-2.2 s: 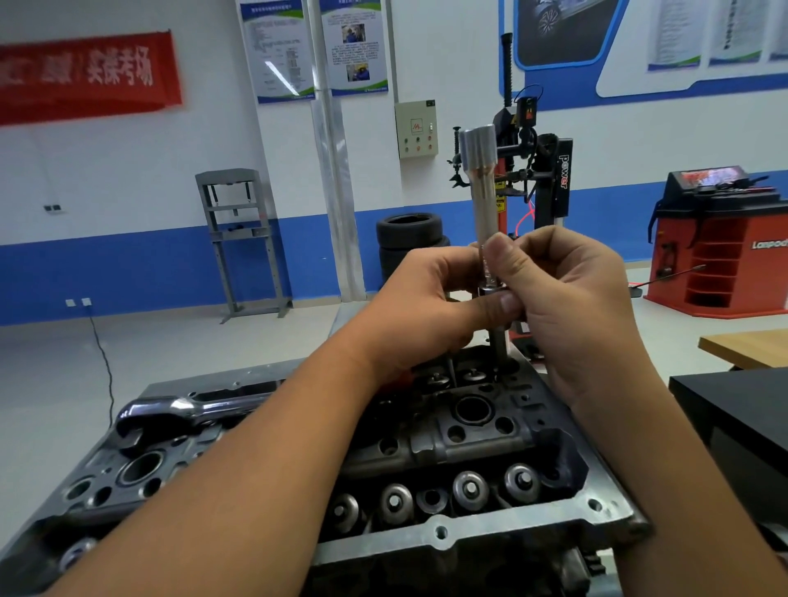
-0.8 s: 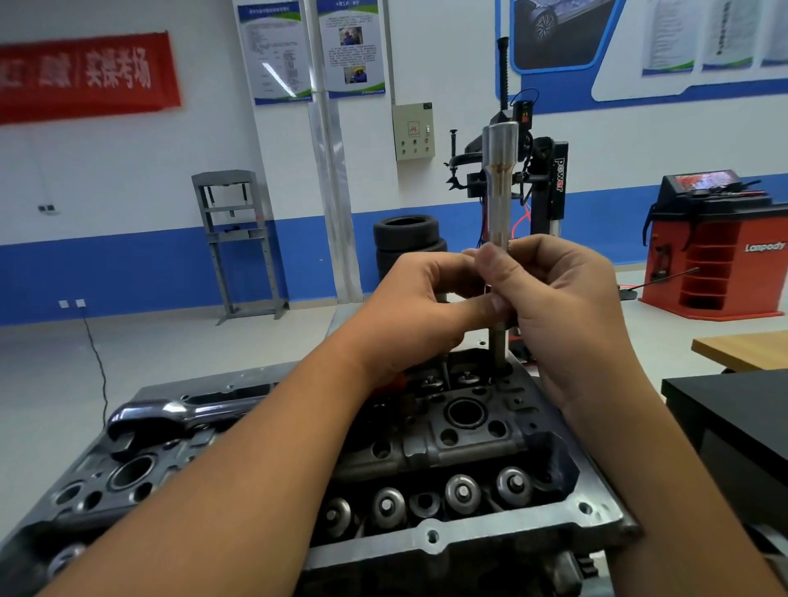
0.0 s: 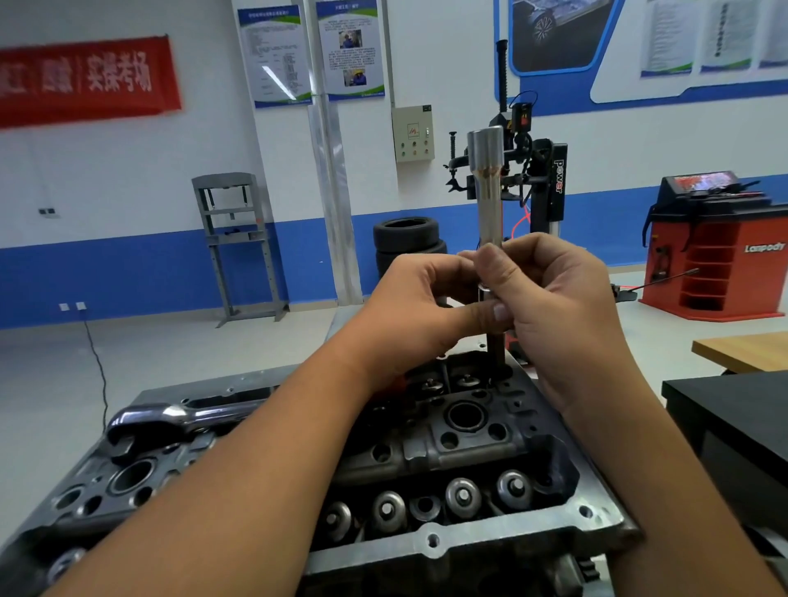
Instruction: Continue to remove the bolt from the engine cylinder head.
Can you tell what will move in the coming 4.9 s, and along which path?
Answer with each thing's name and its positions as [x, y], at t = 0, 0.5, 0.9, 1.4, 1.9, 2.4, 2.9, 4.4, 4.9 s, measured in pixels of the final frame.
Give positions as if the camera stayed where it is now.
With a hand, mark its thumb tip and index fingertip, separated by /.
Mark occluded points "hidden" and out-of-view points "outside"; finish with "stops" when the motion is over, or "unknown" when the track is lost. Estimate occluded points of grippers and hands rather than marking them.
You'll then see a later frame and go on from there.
right hand: [479, 242]/[480, 259] [499, 237]/[473, 261] [498, 236]/[472, 258] [496, 234]/[485, 253] [503, 234]/[472, 258] [487, 241]/[483, 254] [501, 232]/[470, 255] [500, 236]/[479, 259] [483, 239]/[485, 257]

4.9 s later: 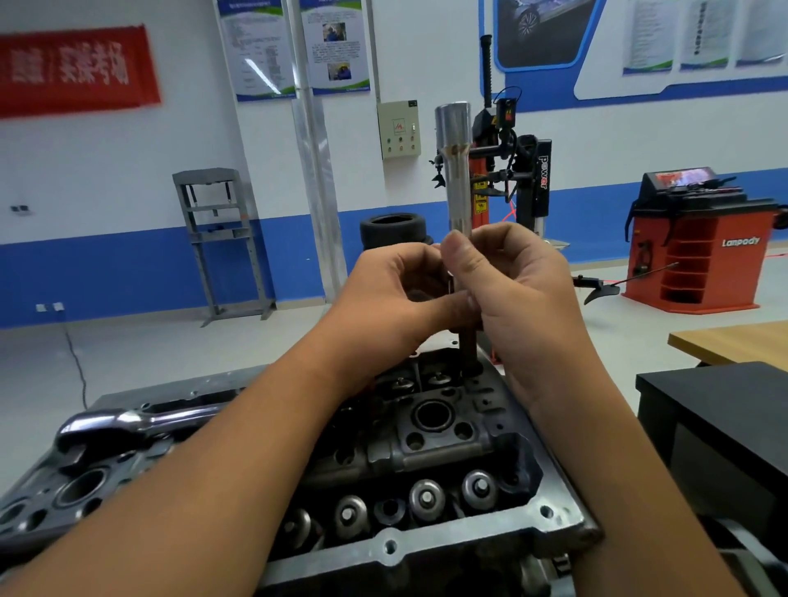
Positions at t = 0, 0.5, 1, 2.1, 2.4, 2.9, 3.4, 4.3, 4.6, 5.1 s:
left hand: [469, 301]/[462, 285] [460, 288]/[466, 287] [460, 288]/[477, 280] [465, 293]/[465, 280] [466, 295]/[461, 287] [474, 302]/[469, 282] [470, 298]/[468, 276] [466, 296]/[464, 276] [463, 291]/[469, 276] [468, 300]/[465, 276]
right hand: [449, 234]/[453, 253] [471, 225]/[464, 247] [458, 232]/[445, 256] [456, 235]/[452, 257] [457, 229]/[453, 253] [455, 227]/[453, 255] [453, 233]/[444, 258] [446, 234]/[454, 251] [464, 222]/[450, 252] [454, 229]/[460, 253]

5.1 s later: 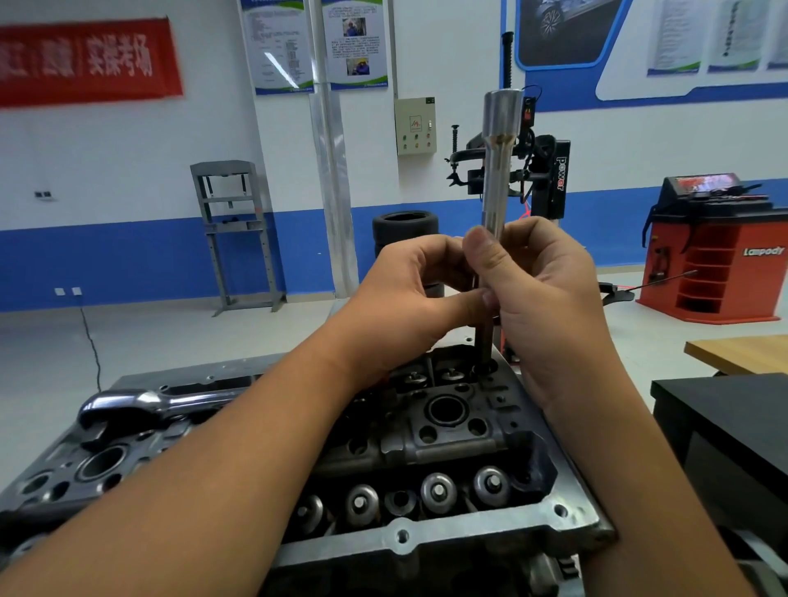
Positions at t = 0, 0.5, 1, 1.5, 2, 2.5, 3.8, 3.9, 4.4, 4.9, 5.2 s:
chrome socket extension bar with bit socket: [492, 227] [471, 229] [475, 229] [492, 225] [496, 224] [484, 229] [491, 227] [497, 226] [505, 229] [472, 234] [474, 234]
left hand: [485, 297]/[482, 272] [492, 299]/[495, 279] [482, 286]/[499, 290] [472, 285]/[498, 276] [478, 286]/[488, 275] [484, 290]/[486, 277] [476, 285]/[490, 278] [483, 287]/[487, 280] [491, 288]/[508, 274] [489, 289]/[497, 270] [484, 288]/[492, 273]
right hand: [476, 224]/[480, 249] [473, 225]/[470, 252] [477, 231]/[462, 254] [478, 230]/[466, 251] [481, 227]/[477, 241] [480, 223]/[472, 249] [474, 224]/[469, 252] [482, 218]/[477, 251] [486, 214]/[468, 259] [508, 209]/[483, 242] [454, 251]/[454, 245]

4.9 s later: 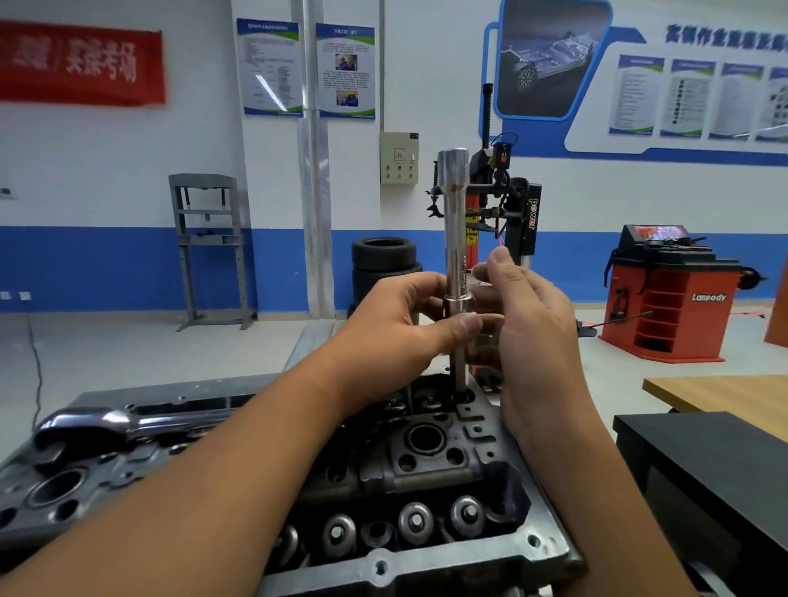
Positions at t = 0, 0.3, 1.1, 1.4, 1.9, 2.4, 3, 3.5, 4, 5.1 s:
chrome socket extension bar with bit socket: [457, 270] [458, 269] [462, 268] [476, 269] [468, 269] [457, 272] [481, 271] [481, 271] [464, 269] [476, 271]
left hand: [471, 322]/[479, 305] [466, 321]/[474, 307] [470, 323]/[477, 308] [465, 319]/[480, 305] [465, 317]/[468, 306] [462, 334]/[468, 323] [470, 325]/[484, 309] [471, 319]/[492, 315] [461, 314]/[480, 306] [463, 319]/[478, 307]
right hand: [491, 249]/[467, 278] [440, 284]/[440, 279] [460, 276]/[447, 285] [461, 275]/[445, 282] [465, 271]/[448, 278] [438, 289]/[444, 283] [460, 278]/[450, 278] [454, 278]/[465, 288] [454, 276]/[437, 286] [458, 279]/[463, 296]

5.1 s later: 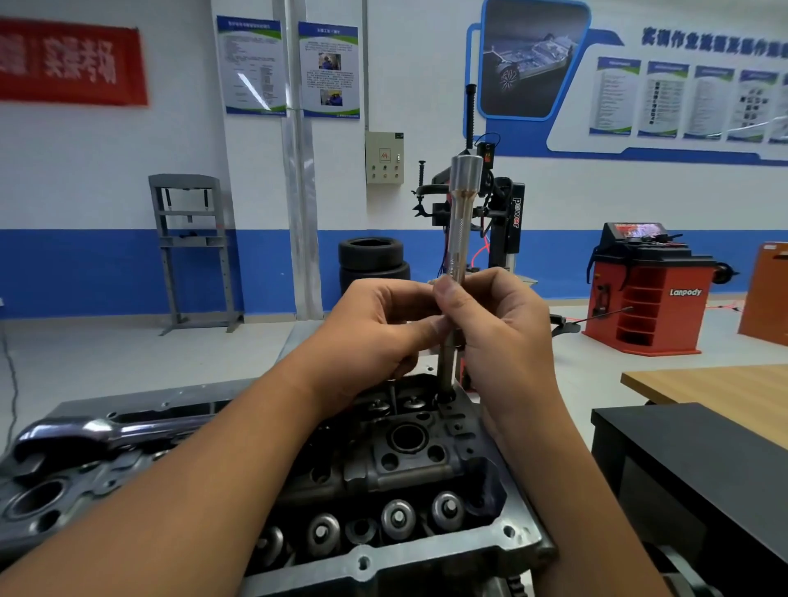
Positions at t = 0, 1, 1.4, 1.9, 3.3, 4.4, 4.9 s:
chrome socket extension bar with bit socket: [456, 273] [442, 271] [444, 271] [429, 273] [447, 272] [458, 270] [464, 272]
left hand: [443, 320]/[458, 308] [448, 319]/[453, 307] [451, 323]/[449, 311] [446, 337]/[443, 312] [458, 371]/[460, 358] [449, 389]/[453, 374] [458, 375]/[462, 369]
right hand: [438, 281]/[443, 298] [434, 278]/[431, 293] [430, 279]/[430, 291] [422, 287]/[429, 295] [435, 279]/[441, 295] [426, 290]/[439, 294] [437, 286]/[467, 255]

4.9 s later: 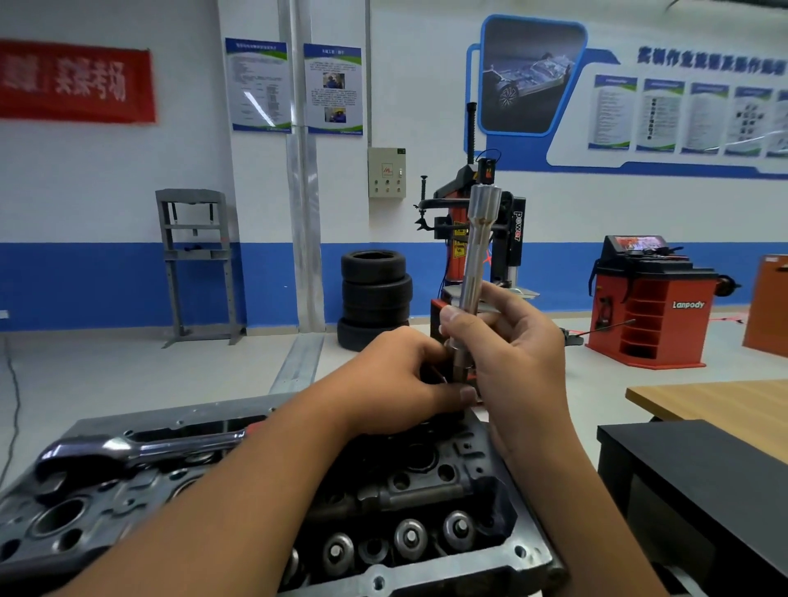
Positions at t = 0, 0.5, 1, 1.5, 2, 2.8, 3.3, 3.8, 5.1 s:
chrome socket extension bar with bit socket: [470, 293] [464, 292] [455, 294] [456, 295] [463, 299] [453, 293] [458, 296] [469, 295] [450, 294]
left hand: [466, 394]/[469, 387] [459, 388]/[470, 377] [463, 371]/[472, 350] [471, 386]/[464, 359] [460, 387]/[477, 350] [461, 370]/[469, 339] [467, 379]/[476, 354] [459, 379]/[478, 345] [459, 382]/[479, 354]
right hand: [445, 308]/[473, 277] [444, 305]/[531, 273] [452, 303]/[435, 304] [462, 302]/[438, 312] [434, 317]/[453, 279] [440, 302]/[425, 289] [432, 302]/[436, 296] [439, 295]/[444, 301] [444, 302]/[433, 315]

